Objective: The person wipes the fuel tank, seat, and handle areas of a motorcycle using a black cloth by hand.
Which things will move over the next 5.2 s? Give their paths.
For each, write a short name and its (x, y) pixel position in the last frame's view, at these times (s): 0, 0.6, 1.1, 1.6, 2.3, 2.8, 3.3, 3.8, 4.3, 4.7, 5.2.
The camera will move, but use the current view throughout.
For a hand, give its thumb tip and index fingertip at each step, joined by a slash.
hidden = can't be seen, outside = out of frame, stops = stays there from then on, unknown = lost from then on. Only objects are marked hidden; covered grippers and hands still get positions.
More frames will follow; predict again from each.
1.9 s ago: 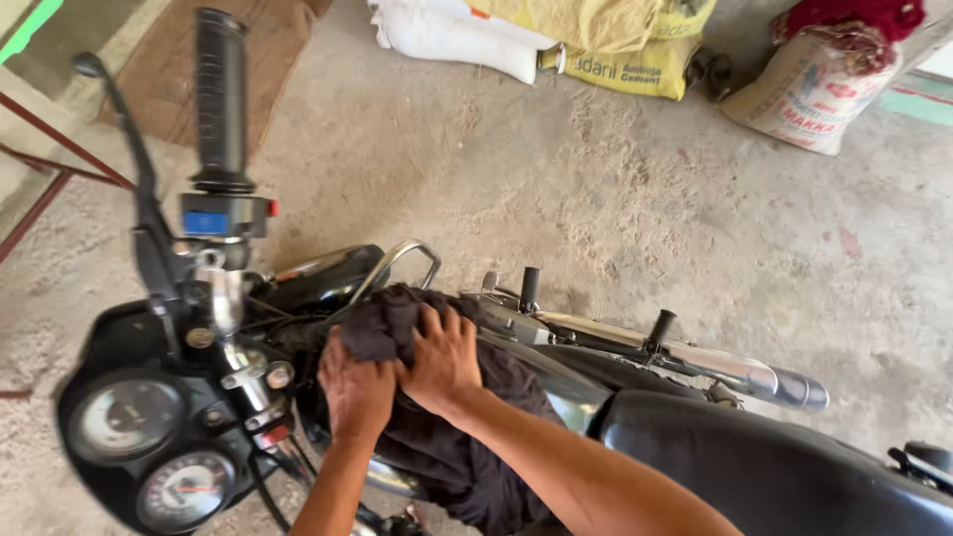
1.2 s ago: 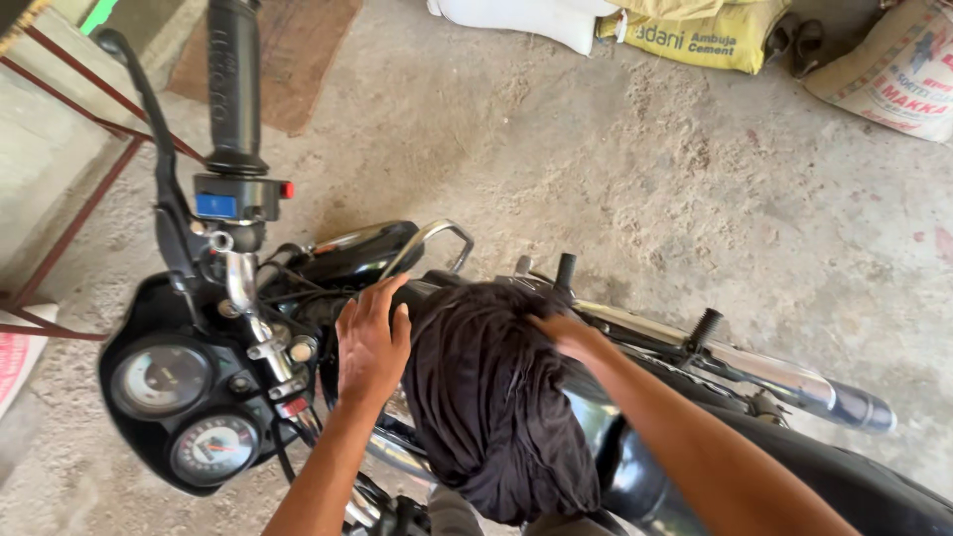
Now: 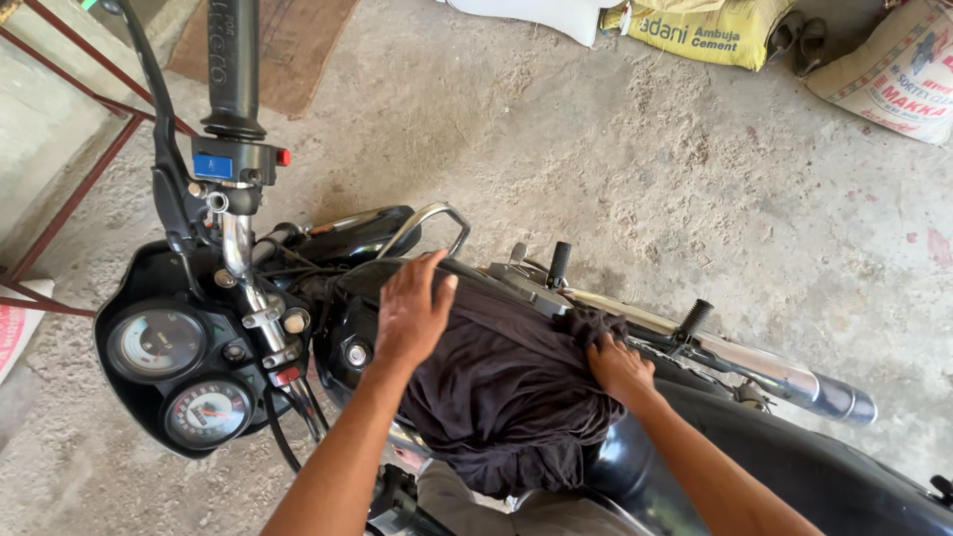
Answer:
black cloth: (503, 387) (469, 356) (468, 369) (471, 368) (520, 389) (469, 347) (493, 360) (502, 376) (488, 408) (451, 440) (489, 341)
left hand: (454, 280)/(442, 248) (386, 257)/(368, 231) (383, 266)/(360, 236) (381, 265)/(352, 235) (398, 268)/(373, 241) (390, 267)/(370, 240) (387, 261)/(369, 238) (374, 281)/(355, 253) (366, 348)/(335, 307) (392, 357)/(357, 315) (435, 326)/(427, 308)
right hand: (586, 347)/(595, 339) (458, 384)/(470, 332) (405, 325)/(405, 289) (396, 275)/(407, 252) (549, 325)/(550, 306) (462, 387)/(455, 347) (458, 263)/(462, 271) (455, 396)/(467, 364) (440, 467)/(424, 436) (360, 381)/(348, 346) (519, 232)/(535, 154)

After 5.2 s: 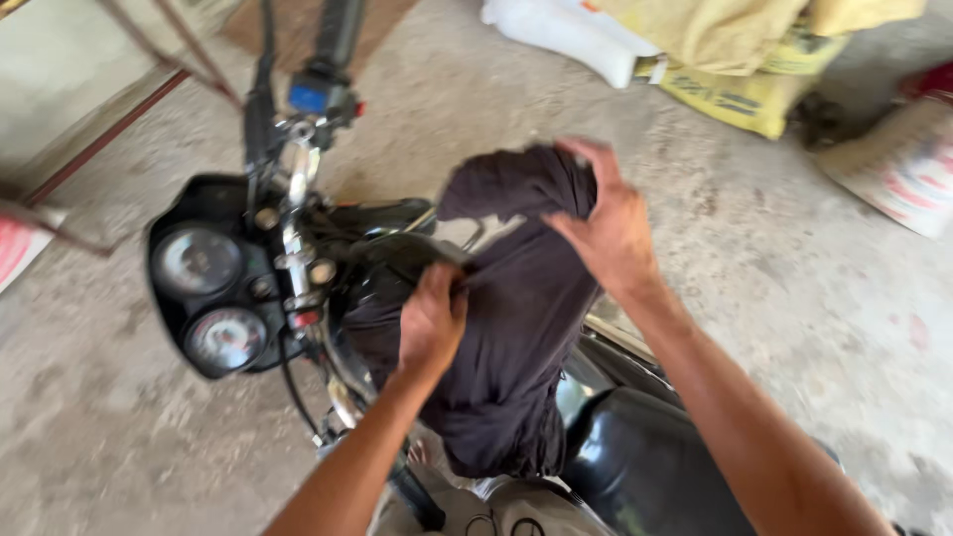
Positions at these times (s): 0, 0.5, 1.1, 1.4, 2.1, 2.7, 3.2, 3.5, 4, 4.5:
black cloth: (506, 305) (637, 235) (710, 286) (781, 283) (675, 392) (608, 342) (563, 303) (630, 342) (553, 289) (566, 296)
right hand: (550, 212)/(576, 145) (716, 193)/(750, 140) (821, 249)/(759, 249) (777, 284)/(740, 275) (670, 399)/(648, 382) (605, 346)/(618, 362) (556, 299)/(559, 320) (635, 357)/(625, 337) (538, 331)/(537, 307) (525, 326)/(534, 292)

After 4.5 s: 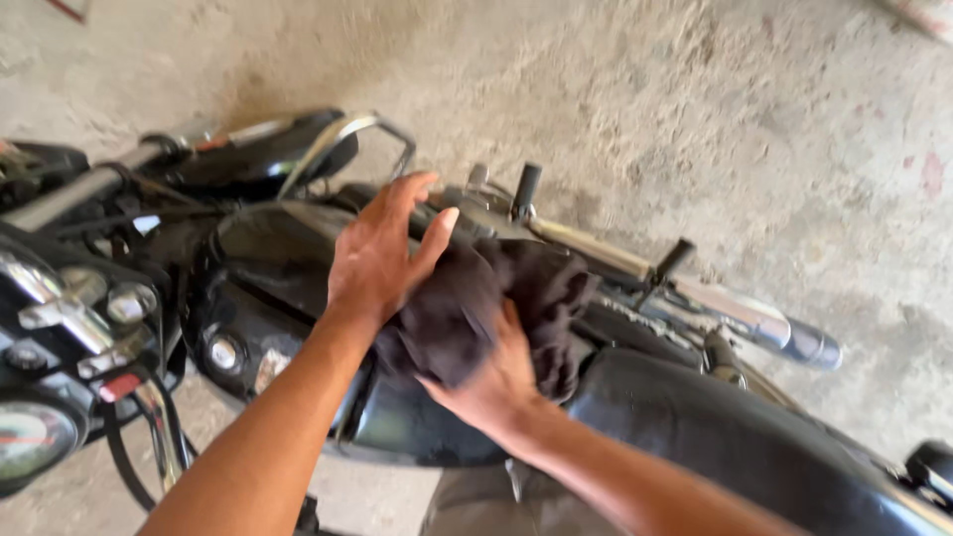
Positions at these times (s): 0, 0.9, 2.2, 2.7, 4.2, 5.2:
black cloth: (479, 313) (415, 340) (421, 205) (461, 208) (447, 221) (411, 182)
left hand: (451, 222)/(425, 181) (363, 206)/(367, 181) (355, 196)/(358, 198) (361, 197)/(363, 196) (364, 198)/(360, 194) (371, 195)/(365, 196)
right hand: (419, 370)/(427, 317) (393, 374)/(398, 344) (390, 225)/(402, 226) (409, 193)/(428, 196) (431, 262)/(444, 252) (396, 200)/(399, 200)

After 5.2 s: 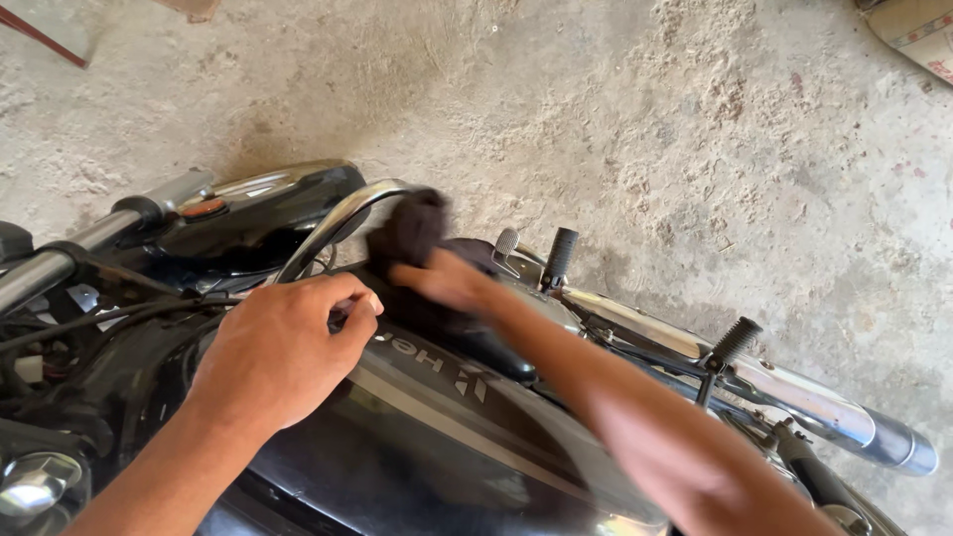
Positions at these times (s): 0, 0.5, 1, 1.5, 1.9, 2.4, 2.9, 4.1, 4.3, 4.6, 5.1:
black cloth: (424, 253) (412, 274) (453, 304) (287, 240) (574, 379) (579, 383) (606, 371) (613, 326) (640, 310) (596, 282) (571, 296)
left hand: (374, 311)/(366, 305) (367, 309)/(360, 305) (362, 315)/(361, 306) (322, 281)/(277, 221) (374, 312)/(369, 294) (650, 272)/(641, 258) (660, 298)/(653, 280) (643, 325)/(627, 292) (646, 328)/(624, 292) (640, 327)/(616, 294) (572, 297)/(570, 281)
right hand: (405, 279)/(408, 272) (377, 276)/(385, 265) (479, 337)/(467, 320) (265, 298)/(259, 269) (584, 449)/(568, 407) (579, 399)/(554, 366) (582, 373)/(591, 365) (553, 399)/(549, 355) (558, 330)/(547, 298) (496, 281)/(503, 253) (528, 326)/(538, 301)

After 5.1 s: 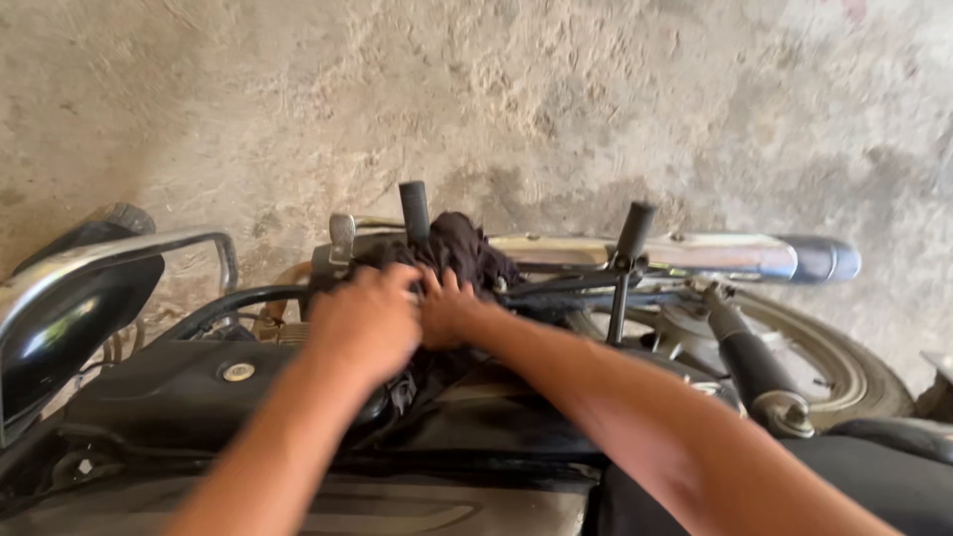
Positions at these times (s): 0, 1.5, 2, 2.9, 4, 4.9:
black cloth: (439, 268) (404, 272) (459, 313) hidden outside outside
left hand: (406, 296)/(404, 271) (350, 312)/(324, 273) (349, 317)/(334, 307) unknown
right hand: (400, 328)/(407, 290) (332, 341)/(321, 320) (461, 366)/(474, 350) unknown

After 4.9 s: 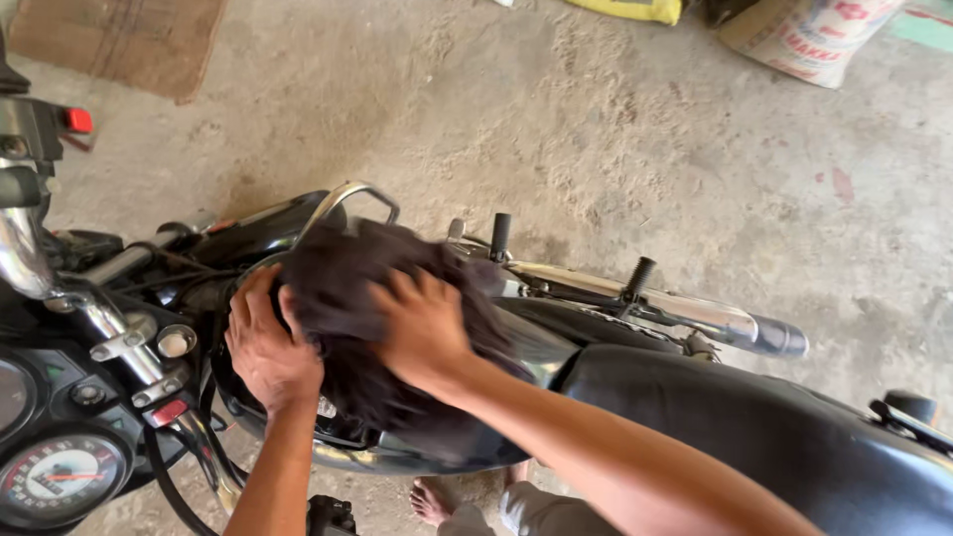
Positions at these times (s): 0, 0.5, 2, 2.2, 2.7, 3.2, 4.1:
black cloth: (395, 335) (427, 337) (479, 370) (493, 363) (502, 370) (500, 346) (405, 360)
left hand: (286, 293)/(274, 276) (281, 287)/(248, 262) (415, 295)/(406, 283) (418, 299)/(412, 290) (415, 302)/(407, 295) (416, 304)/(406, 297) (340, 384)/(320, 354)
right hand: (383, 342)/(381, 282) (475, 372)/(459, 319) (499, 386)/(523, 329) (498, 396)/(518, 345) (505, 423)/(533, 371) (511, 317)/(520, 314) (400, 415)/(378, 347)

